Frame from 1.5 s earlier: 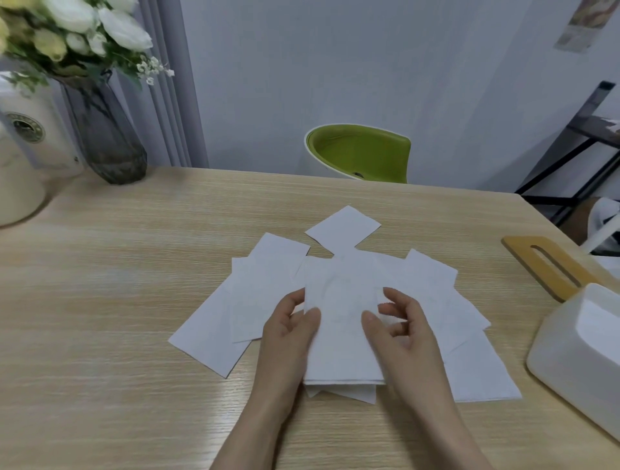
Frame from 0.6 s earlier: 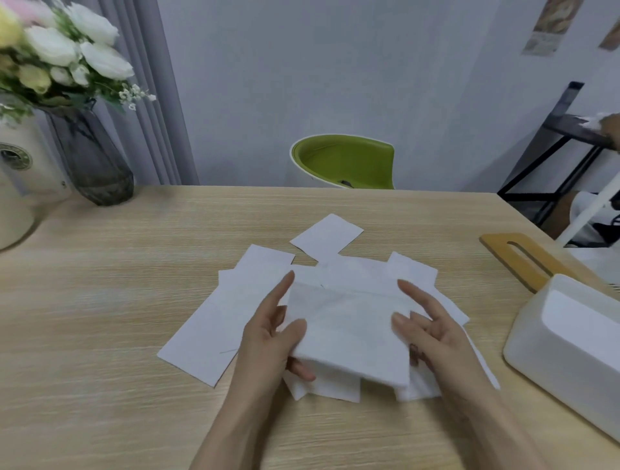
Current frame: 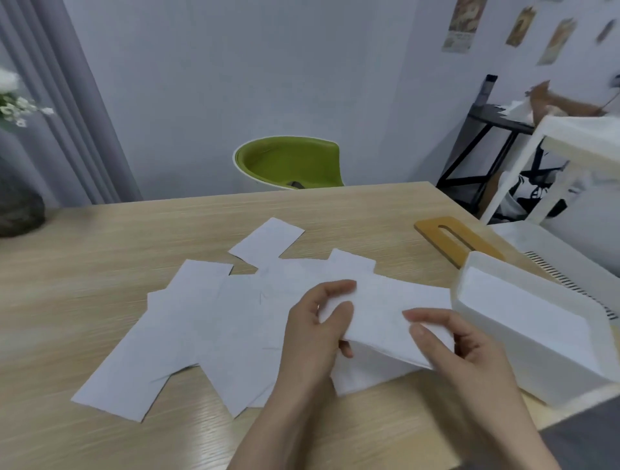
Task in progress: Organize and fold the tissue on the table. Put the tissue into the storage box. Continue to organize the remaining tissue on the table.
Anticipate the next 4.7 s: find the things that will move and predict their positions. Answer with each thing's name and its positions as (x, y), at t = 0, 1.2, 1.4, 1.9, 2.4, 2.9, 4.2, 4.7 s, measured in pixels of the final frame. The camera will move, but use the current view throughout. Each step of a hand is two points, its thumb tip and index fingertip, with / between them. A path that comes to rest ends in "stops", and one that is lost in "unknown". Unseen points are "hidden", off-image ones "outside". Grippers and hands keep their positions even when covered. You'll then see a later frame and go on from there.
stack of white tissues: (389, 318) (530, 311) (541, 312) (525, 311) (526, 305) (510, 298) stops
white folded tissue: (278, 325) (278, 325) (278, 325) (278, 325) (278, 325) (278, 325) (315, 320) (315, 330)
left hand: (348, 305)/(359, 286) (506, 289)/(503, 273) (536, 313)/(515, 290) (528, 351)/(496, 321) (530, 345)/(512, 313) (381, 314)/(383, 291) (260, 328)/(265, 308) (281, 320)/(293, 312)
right hand: (411, 331)/(406, 325) (561, 330)/(548, 317) (556, 329)/(545, 317) (513, 348)/(513, 340) (527, 347)/(515, 326) (455, 334)/(442, 305) (324, 285)/(323, 290) (310, 303)/(315, 312)

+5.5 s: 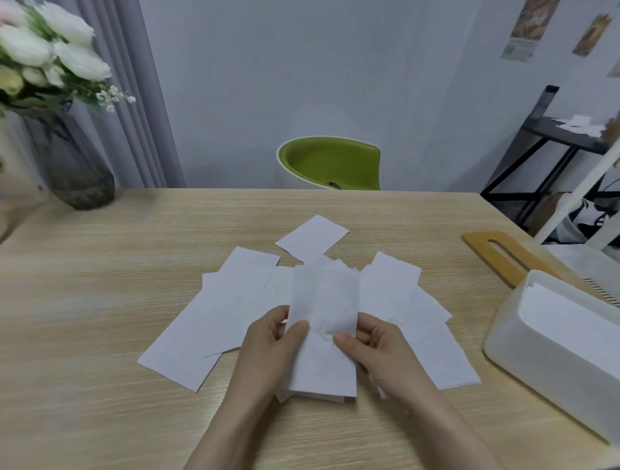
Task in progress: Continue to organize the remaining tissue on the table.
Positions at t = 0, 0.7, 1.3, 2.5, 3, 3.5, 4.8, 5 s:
white folded tissue: (324, 331) (285, 324) (285, 324) (292, 331) (291, 338) (307, 380) hidden hidden
white folded tissue: (328, 342) (328, 342) (348, 320) (370, 340) (328, 298) (299, 318) (298, 325) (293, 324)
left hand: (309, 323)/(315, 318) (269, 321)/(272, 308) (268, 321)/(272, 307) (276, 328)/(279, 311) (278, 325)/(284, 306) (277, 316)/(286, 303) (277, 326)/(278, 301) (273, 323)/(273, 301)
right hand: (335, 338)/(326, 325) (341, 323)/(352, 300) (378, 312)/(386, 321) (403, 341)/(411, 347) (363, 318)/(361, 315) (333, 334)/(328, 333) (340, 332)/(338, 320) (367, 317)/(380, 295)

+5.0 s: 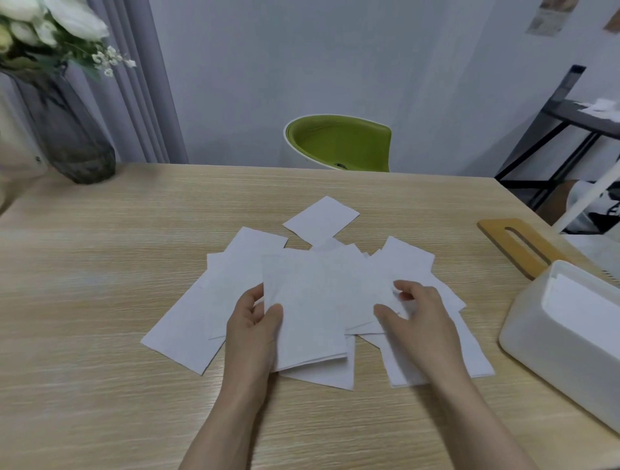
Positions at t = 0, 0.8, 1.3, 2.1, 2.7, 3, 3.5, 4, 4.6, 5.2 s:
white folded tissue: (304, 310) (305, 311) (304, 312) (304, 313) (307, 367) hidden hidden hidden hidden hidden
white folded tissue: (356, 289) (364, 290) (361, 287) (388, 295) (312, 308) (310, 309) (313, 322) (335, 348) (351, 319) (573, 304)
left hand: (280, 307)/(282, 285) (280, 308)/(279, 284) (279, 308)/(278, 285) (274, 305)/(282, 286) (281, 302)/(290, 285) (274, 289)/(290, 282) (299, 308)/(304, 286) (309, 313)/(298, 275) (319, 310)/(324, 290) (500, 285)/(509, 261)
right hand: (378, 303)/(392, 281) (378, 303)/(388, 277) (395, 299)/(389, 294) (414, 313)/(406, 312) (342, 323)/(334, 317) (336, 326)/(332, 318) (316, 332)/(350, 281) (368, 330)/(349, 300) (375, 327)/(367, 298) (596, 329)/(600, 308)

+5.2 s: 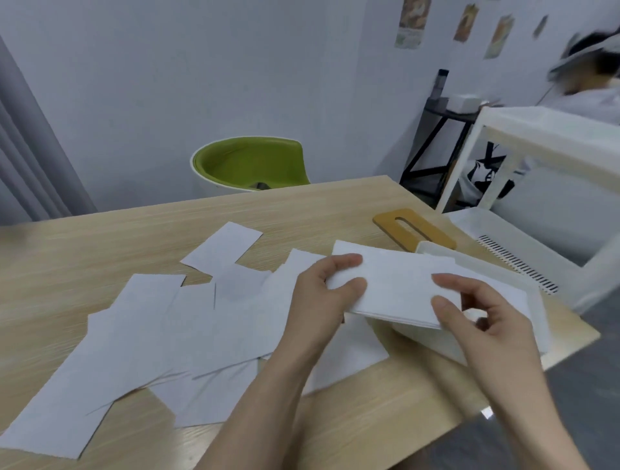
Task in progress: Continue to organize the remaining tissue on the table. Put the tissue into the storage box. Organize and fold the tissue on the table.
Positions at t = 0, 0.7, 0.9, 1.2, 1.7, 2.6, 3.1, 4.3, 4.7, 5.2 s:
white folded tissue: (395, 286) (472, 294) (471, 296) (474, 296) (466, 293) (467, 292) (458, 278) stops
left hand: (362, 279)/(365, 256) (444, 276)/(449, 253) (443, 278)/(446, 256) (458, 277)/(452, 260) (470, 333)/(458, 295) (461, 327)/(461, 287) (393, 311)/(397, 281) (223, 368)/(224, 318) (222, 356)/(226, 333) (225, 357)/(227, 334)
right hand: (432, 299)/(430, 281) (519, 304)/(519, 289) (513, 304)/(510, 292) (510, 312)/(508, 297) (483, 320)/(468, 302) (468, 328)/(471, 313) (438, 329)/(433, 305) (273, 335)/(277, 296) (259, 352)/(265, 307) (267, 358)/(255, 328)

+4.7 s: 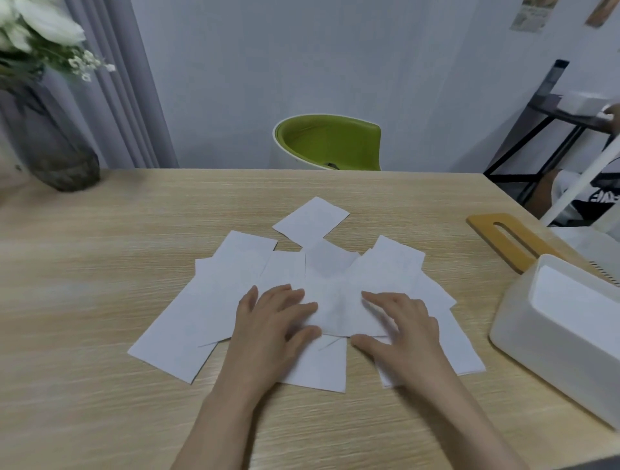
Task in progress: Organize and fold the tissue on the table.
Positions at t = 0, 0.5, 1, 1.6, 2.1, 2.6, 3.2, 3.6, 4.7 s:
white folded tissue: (339, 308) (335, 309) (339, 299) (346, 313) (329, 325) (313, 312) (311, 315) stops
white folded tissue: (394, 266) (394, 266) (394, 266) (394, 266) (394, 266) (394, 266) (393, 270) (393, 315) (391, 318)
left hand: (318, 327)/(316, 305) (319, 328)/(317, 306) (322, 326)/(320, 307) (326, 308)/(335, 313) (307, 306)/(310, 302) (290, 302)/(297, 304) (284, 301)/(292, 291) (283, 299)/(291, 291) (288, 305)/(295, 295)
right hand: (349, 331)/(359, 289) (357, 339)/(344, 306) (371, 312)/(362, 313) (355, 337)/(362, 298) (352, 316)/(352, 335) (381, 301)/(387, 276) (405, 296)/(394, 287) (437, 352)/(407, 345) (402, 314)/(418, 279)

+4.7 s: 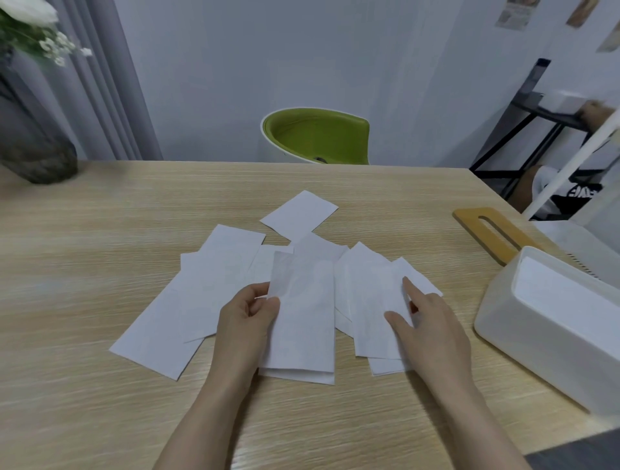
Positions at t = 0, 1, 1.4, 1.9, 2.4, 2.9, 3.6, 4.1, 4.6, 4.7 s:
white folded tissue: (300, 312) (300, 312) (297, 310) (275, 319) (278, 310) (265, 332) hidden hidden hidden hidden
white folded tissue: (380, 310) (384, 306) (358, 288) (312, 302) (321, 296) (297, 302) (291, 306) (300, 304) (270, 287) (262, 286)
left hand: (277, 299)/(283, 289) (275, 299)/(282, 288) (268, 296)/(277, 286) (266, 296)/(277, 285) (264, 295)/(273, 284) (267, 292)/(273, 283) (271, 293)/(273, 278) (278, 294)/(283, 276) (249, 290)/(255, 279) (240, 287)/(246, 278)
right hand: (390, 306)/(406, 271) (401, 308)/(411, 331) (375, 292)/(363, 277) (335, 304)/(339, 291) (345, 302)/(345, 307) (322, 307)/(319, 310) (319, 309)/(321, 298) (321, 310)/(323, 276) (377, 307)/(370, 290) (375, 313)/(369, 297)

